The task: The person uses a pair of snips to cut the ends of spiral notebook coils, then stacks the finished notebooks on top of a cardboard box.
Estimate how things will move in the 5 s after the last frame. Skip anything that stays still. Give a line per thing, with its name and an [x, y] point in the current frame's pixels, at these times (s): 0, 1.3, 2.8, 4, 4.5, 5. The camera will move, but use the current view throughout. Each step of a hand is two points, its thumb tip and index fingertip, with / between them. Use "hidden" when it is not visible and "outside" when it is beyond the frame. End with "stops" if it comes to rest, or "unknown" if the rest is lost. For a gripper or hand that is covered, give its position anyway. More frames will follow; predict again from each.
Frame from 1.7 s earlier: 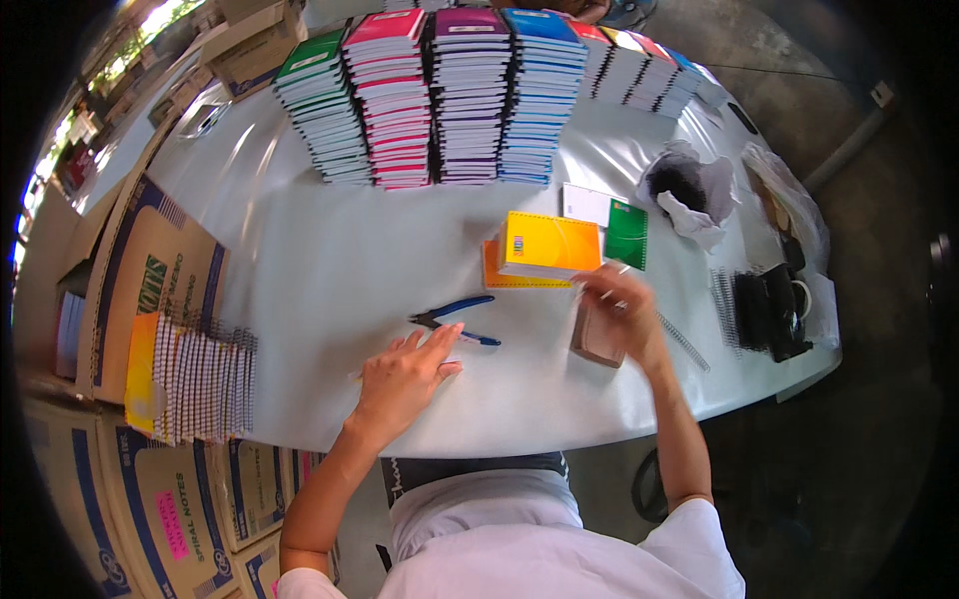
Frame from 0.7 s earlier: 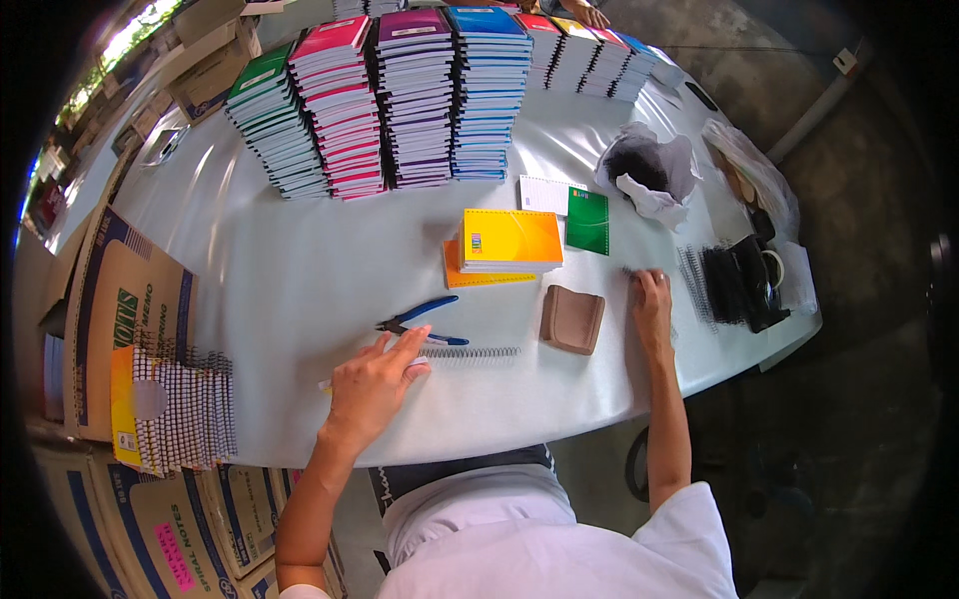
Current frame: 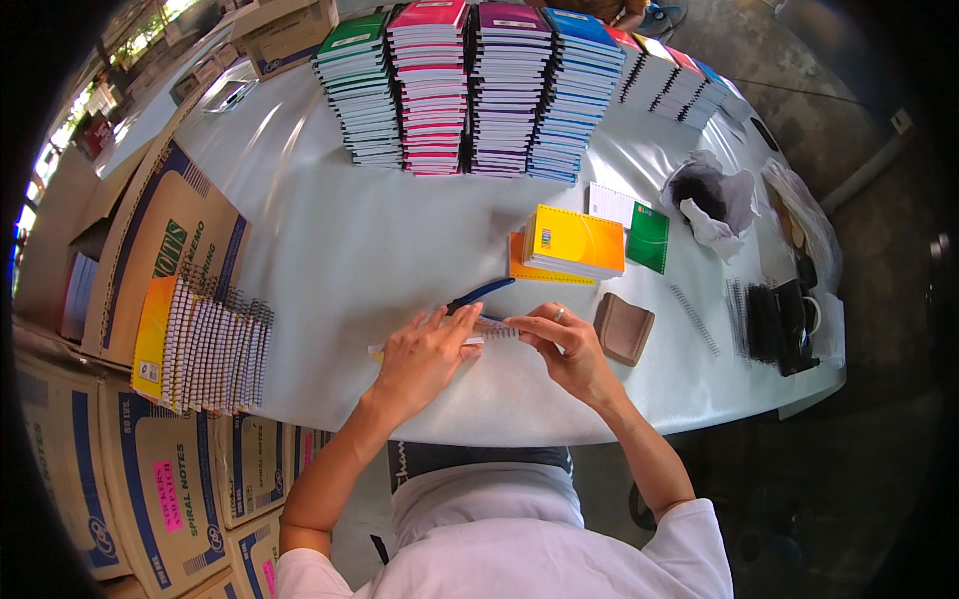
brown rubbing pad: [623, 328] [623, 328] [492, 363] [455, 332] [441, 320] [449, 316]
yellow notebook: [426, 346] [424, 344] [409, 371] [425, 348] [441, 348] [439, 349]
black spiral coil: [499, 332] [503, 337] [512, 391] [484, 363] [462, 347] [456, 341]
left hand: [478, 353]/[477, 303] [477, 350]/[486, 303] [465, 395]/[463, 303] [437, 354]/[390, 274] [433, 350]/[390, 275] [426, 349]/[409, 292]
right hand: [526, 338]/[511, 321] [504, 350]/[502, 333] [527, 369]/[494, 362] [474, 341]/[463, 327] [459, 332]/[448, 318] [465, 339]/[462, 312]

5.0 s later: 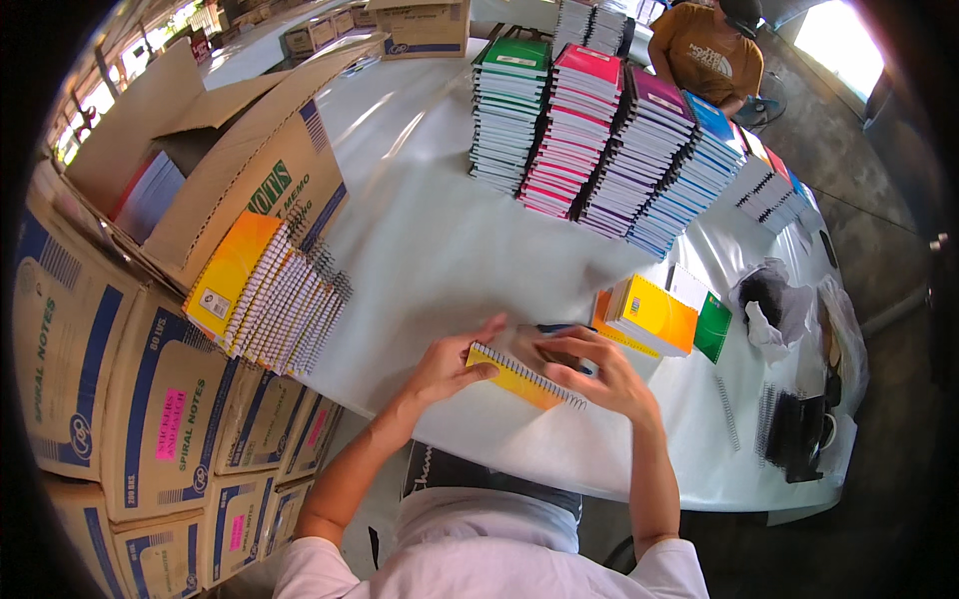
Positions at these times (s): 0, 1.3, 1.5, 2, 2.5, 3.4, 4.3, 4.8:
blue-handled snips: [551, 329] [491, 363] [488, 368] [543, 343] stops
brown rubbing pad: [542, 352] [664, 400] stops
yellow notebook: [514, 377] [474, 306] [459, 302] [251, 313] [233, 254] [226, 269] stops
yellow notebook: [659, 313] [659, 313] [659, 313] [659, 313] [659, 313] [659, 313] [500, 373] [505, 373]
black spiral coil: [529, 374] [492, 309] [484, 306] [320, 274] [292, 275] [253, 277] stops
left hand: [499, 373]/[497, 316] [459, 349]/[469, 293] [447, 341]/[461, 288] [253, 337]/[255, 246] [155, 272]/[176, 236] [230, 399]/[218, 362] [501, 379]/[466, 301] [539, 395]/[559, 356]
right hand: [549, 377]/[547, 350] [501, 386]/[495, 361] [508, 377]/[492, 366] [442, 334]/[439, 286] [272, 270]/[243, 246] [638, 283]/[662, 271] [525, 388]/[536, 382] [727, 397]/[733, 388]

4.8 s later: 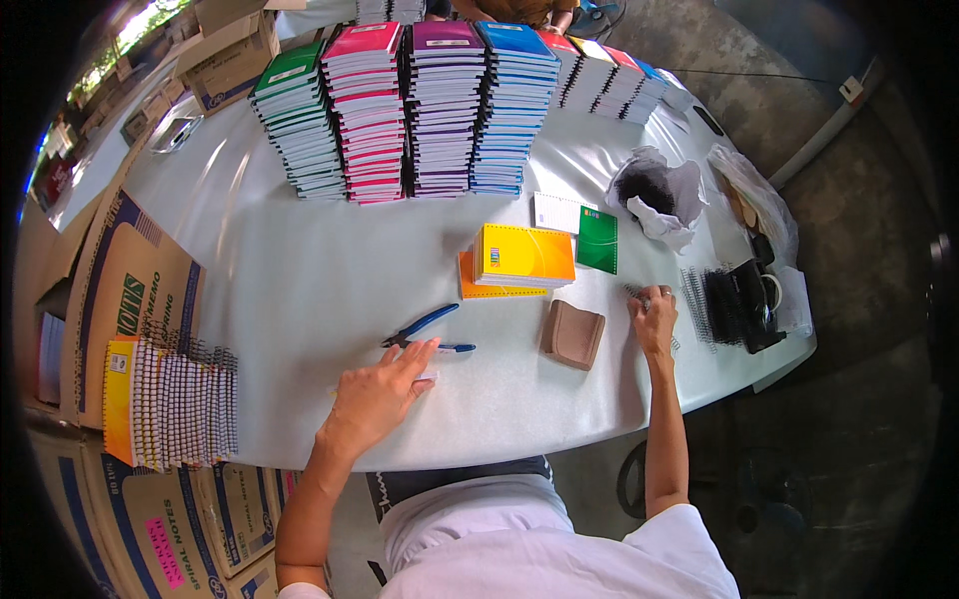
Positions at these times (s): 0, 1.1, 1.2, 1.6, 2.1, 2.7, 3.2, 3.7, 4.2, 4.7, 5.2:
brown rubbing pad: [572, 334] [572, 334] [572, 334] [572, 334] [452, 379] [433, 368] [430, 365] [414, 351] [407, 344] [402, 347] [405, 334]
yellow notebook: [390, 379] [375, 371] [375, 371] [384, 401] [375, 405] [370, 386] [380, 384] [385, 379] [388, 367] [394, 366] [400, 366]
black spiral coil: [656, 316] [442, 359] [446, 354] [451, 391] [473, 401] [467, 387] [464, 393] [448, 376] [426, 363] [415, 367] [412, 360]
left hand: [430, 386]/[432, 340] [425, 373]/[420, 328] [425, 373]/[422, 328] [434, 405]/[441, 366] [432, 417]/[420, 331] [422, 394]/[401, 312] [410, 402]/[403, 342] [410, 391]/[397, 314] [394, 376]/[351, 291] [394, 370]/[339, 299] [386, 365]/[364, 315]
right hand: [640, 299]/[643, 289] [456, 370]/[442, 359] [454, 364]/[440, 350] [477, 391]/[470, 373] [477, 395]/[447, 377] [452, 371]/[424, 355] [441, 372]/[420, 361] [433, 362]/[409, 349] [409, 349]/[391, 340] [406, 341]/[389, 332] [418, 355]/[408, 322]

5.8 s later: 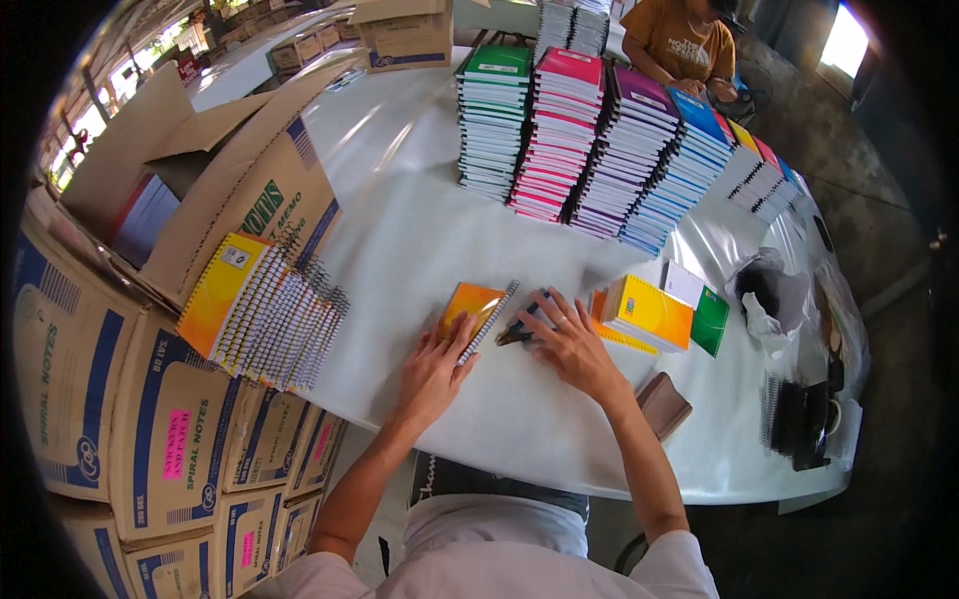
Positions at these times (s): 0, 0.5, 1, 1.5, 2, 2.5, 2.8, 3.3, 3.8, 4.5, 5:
blue-handled snips: [521, 328] [498, 365] [505, 355] [531, 343] stops
yellow notebook: [469, 317] [465, 318] [427, 304] [228, 292] stops
yellow notebook: [653, 311] [653, 311] [653, 311] [653, 311] [653, 311] [503, 390] [503, 387] [498, 395] [487, 392] [498, 383] [492, 392]
black spiral coil: [489, 322] [486, 315] [451, 309] [247, 301] stops
black spiral coil: hidden hidden hidden hidden hidden hidden hidden [767, 412] [727, 353] [562, 391] [576, 405]
left hand: [473, 357]/[467, 315] [464, 361]/[462, 312] [411, 350]/[408, 294] [236, 371]/[219, 303] [384, 379]/[375, 330] [502, 392]/[457, 318] [543, 413]/[555, 347] [535, 410]/[555, 367] [540, 403]/[546, 360] [538, 400]/[553, 360] [546, 433]/[562, 384]
right hand: [539, 351]/[528, 322] [494, 385]/[494, 352] [504, 364]/[499, 358] [572, 342]/[567, 320] [682, 323]/[682, 326] [538, 403]/[547, 396] [536, 405]/[542, 394] [757, 388]/[762, 392] [724, 366]/[724, 352] [566, 401]/[560, 387] [628, 427]/[636, 397]

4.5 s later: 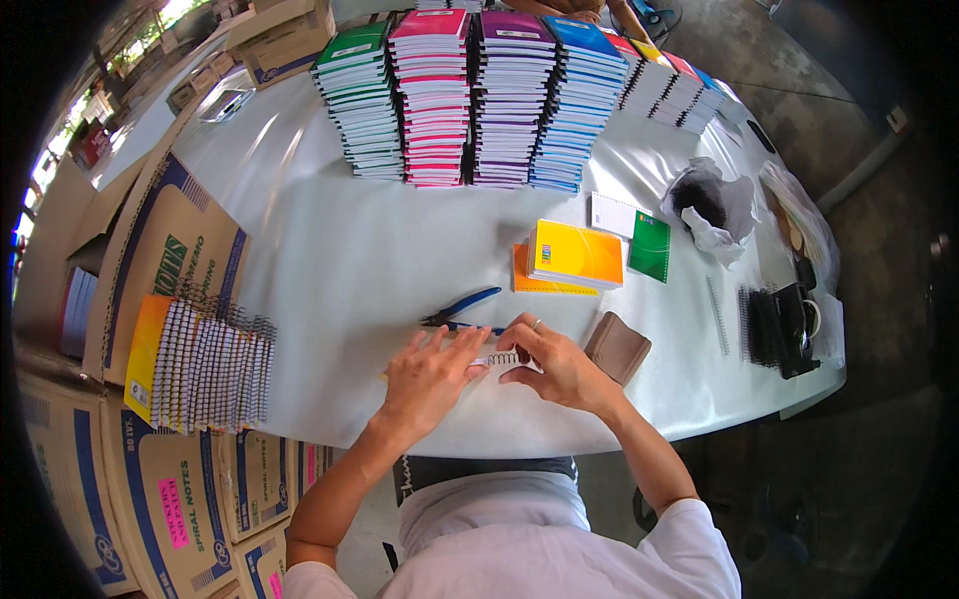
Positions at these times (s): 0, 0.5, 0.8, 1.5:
brown rubbing pad: [617, 349] [607, 345] [545, 369] [486, 358]
yellow notebook: [435, 365] [431, 376] [432, 386] [409, 375]
black spiral coil: [503, 358] [523, 369] [537, 399] [512, 374]
left hand: [482, 373]/[486, 327] [498, 404]/[502, 350] [496, 405]/[499, 321] [470, 384]/[463, 298]
right hand: [511, 367]/[499, 354] [588, 378]/[589, 345] [572, 391]/[540, 363] [532, 351]/[498, 349]

